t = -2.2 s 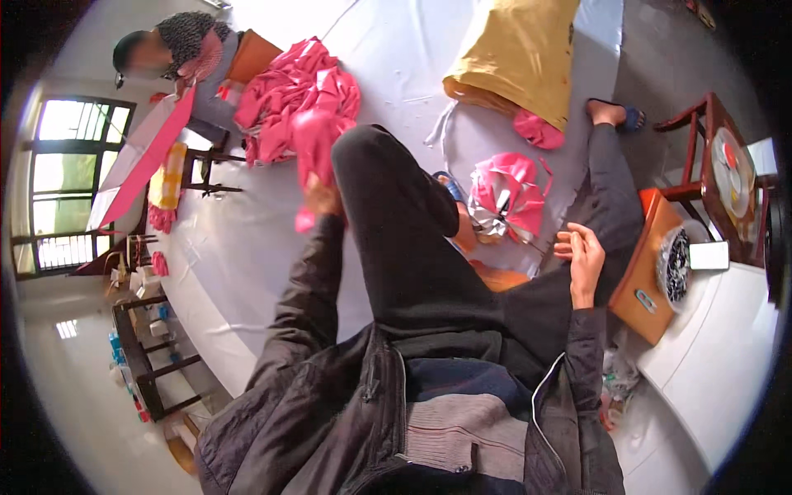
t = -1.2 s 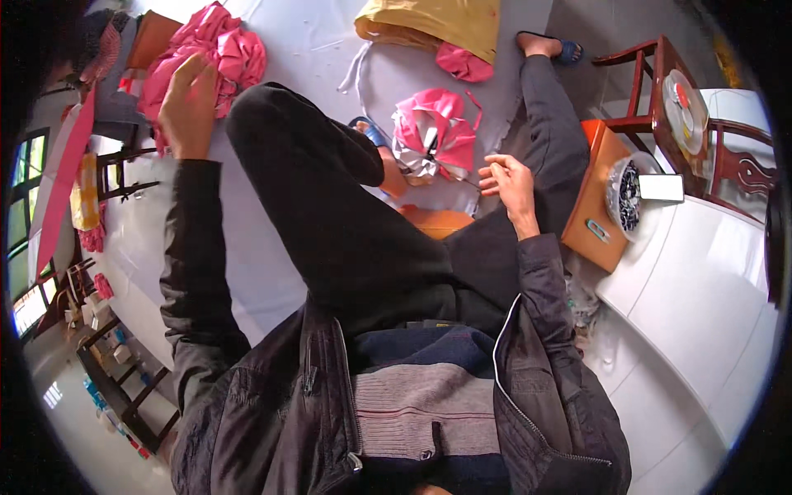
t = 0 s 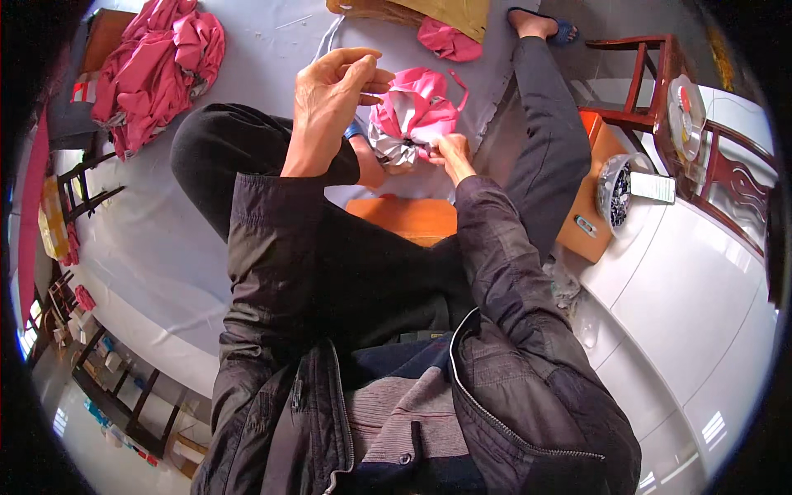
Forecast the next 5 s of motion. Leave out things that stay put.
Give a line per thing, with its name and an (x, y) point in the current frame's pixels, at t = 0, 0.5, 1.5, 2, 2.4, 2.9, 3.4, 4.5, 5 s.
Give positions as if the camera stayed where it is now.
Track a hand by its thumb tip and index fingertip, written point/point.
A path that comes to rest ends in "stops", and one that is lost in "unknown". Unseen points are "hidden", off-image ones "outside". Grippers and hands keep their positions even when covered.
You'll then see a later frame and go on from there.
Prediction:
pink umbrella canopy with silver lining: (413, 116) (493, 164) (520, 232) (532, 251) (519, 268) (528, 303) (538, 325) (507, 315) (491, 320)
left hand: (373, 56)/(380, 57) (421, 130)/(406, 112) (409, 98)/(423, 91) (412, 88)/(429, 82) (412, 87)/(427, 85) (415, 90)/(429, 92) (424, 89)/(440, 94) (430, 92)/(440, 98) (413, 81)/(424, 86)
right hand: (433, 139)/(433, 142) (460, 89)/(451, 88) (460, 134)/(454, 127) (463, 134)/(464, 113) (478, 134)/(474, 120) (488, 144)/(455, 134) (475, 162)/(467, 142) (489, 145)/(473, 140) (466, 162)/(452, 150)

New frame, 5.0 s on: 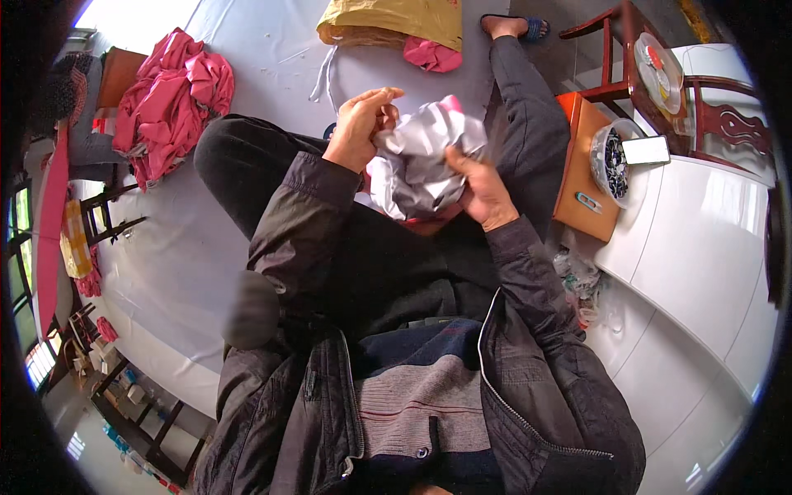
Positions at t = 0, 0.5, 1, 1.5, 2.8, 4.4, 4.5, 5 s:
pink umbrella canopy with silver lining: (426, 161) (467, 138) (470, 137) (462, 143) (414, 130) (428, 164) (427, 161) (424, 159)
left hand: (390, 90)/(401, 94) (433, 150)/(425, 140) (444, 176)/(432, 157) (438, 171)/(442, 149) (409, 129)/(413, 125) (435, 171)/(433, 159) (429, 157)/(424, 136) (432, 155)/(432, 138)
right hand: (447, 149)/(435, 144) (501, 127)/(477, 115) (510, 127)/(485, 115) (488, 126)/(468, 118) (401, 184)/(405, 156) (476, 130)/(469, 136) (475, 132)/(467, 139) (463, 133)/(456, 142)

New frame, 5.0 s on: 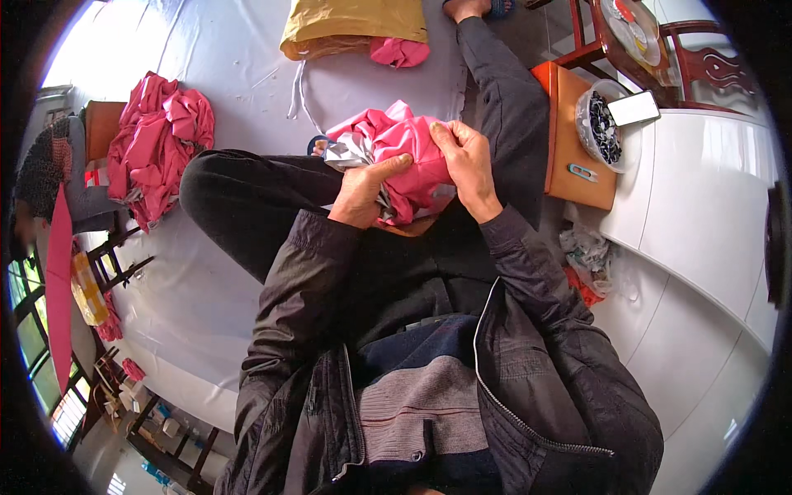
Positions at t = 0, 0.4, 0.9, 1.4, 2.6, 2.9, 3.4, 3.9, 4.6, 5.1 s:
small black plastic pin: hidden hidden hidden hidden hidden hidden (602, 131) (531, 119) (422, 156) (424, 154)
left hand: (406, 154)/(406, 136) (407, 154)/(409, 140) (404, 150)/(408, 140) (393, 145)/(403, 141) (388, 146)/(396, 141) (387, 146)/(394, 143) (394, 141)/(401, 138) (395, 142)/(402, 138) (396, 143)/(406, 141) (407, 148)/(412, 141)
right hand: (435, 125)/(430, 135) (440, 122)/(435, 134) (435, 122)/(432, 135) (425, 125)/(422, 134) (594, 121)/(591, 119) (585, 120)/(583, 119) (603, 126)/(601, 125) (542, 117)/(542, 113) (424, 160)/(439, 155) (426, 158)/(439, 153)

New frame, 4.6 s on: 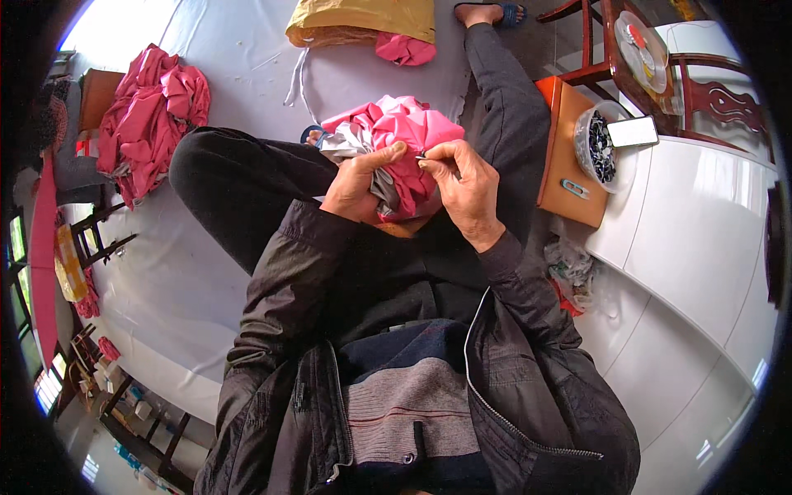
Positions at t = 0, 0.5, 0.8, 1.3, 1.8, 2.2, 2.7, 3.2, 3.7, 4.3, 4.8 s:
left hand: (395, 141)/(405, 141) (405, 148)/(411, 141) (404, 146)/(410, 138) (410, 155)/(415, 138) (414, 161)/(416, 149) (412, 160)/(410, 151) (417, 166)/(415, 146) (416, 161)/(412, 144) stops
right hand: (422, 162)/(437, 158) (424, 160)/(438, 156) (426, 157)/(439, 141) (424, 155)/(436, 130) (422, 156)/(432, 156) (428, 154)/(430, 161) (423, 145)/(437, 141) (419, 137)/(431, 141) (418, 136)/(427, 141) (417, 142)/(426, 144) (418, 145)/(428, 148)

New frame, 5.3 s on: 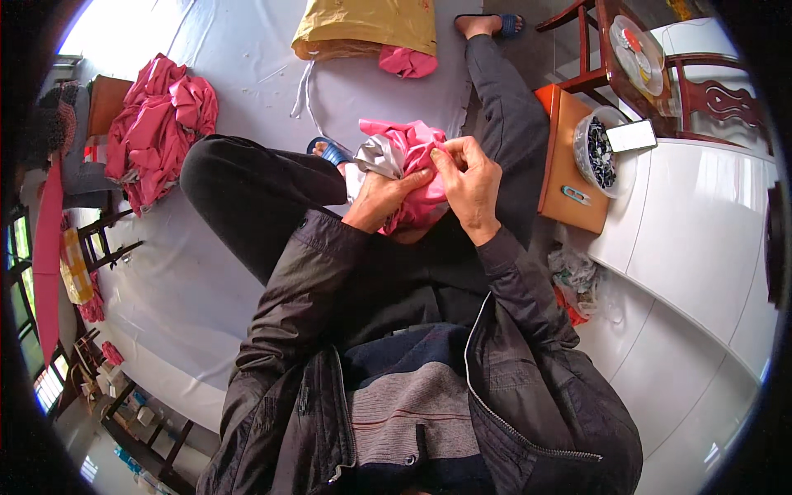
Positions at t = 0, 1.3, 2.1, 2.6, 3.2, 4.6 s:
pink umbrella canopy with silver lining: (402, 167) (412, 183) (414, 172) (420, 167) stops
small black plastic pin: hidden (409, 150) (426, 145) (435, 140) stops
left hand: (429, 172)/(422, 155) (422, 209)/(420, 195) (402, 191)/(422, 170) stops
right hand: (435, 152)/(446, 151) (406, 176)/(406, 181) (600, 86)/(592, 84) (631, 66)/(632, 63) (626, 69)/(631, 67) (643, 65)/(646, 68)

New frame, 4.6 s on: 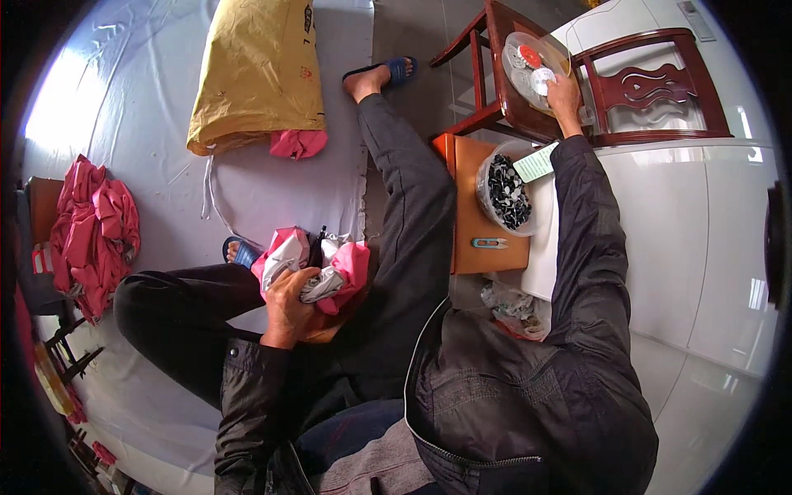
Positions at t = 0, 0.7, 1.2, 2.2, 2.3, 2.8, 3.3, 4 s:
pink umbrella canopy with silver lining: (313, 267) (307, 275) (299, 284) (292, 297) (292, 297) stops
round white disc: (542, 82) (546, 74) (295, 242) (296, 272) (295, 274) (296, 274) (297, 277) (302, 288)
left hand: (307, 292)/(316, 271) (313, 288)/(316, 267) (307, 294)/(309, 274) (317, 302)/(301, 286) (317, 302)/(300, 288) (310, 302)/(299, 291) (314, 303)/(299, 289) (309, 295)/(291, 268)
right hand: (546, 77)/(550, 80) (546, 73)/(549, 74) (306, 236)/(303, 234) (311, 269)/(312, 263) (310, 271)/(311, 264) (313, 275)/(312, 268) (314, 277)/(312, 270) (316, 285)/(310, 277)

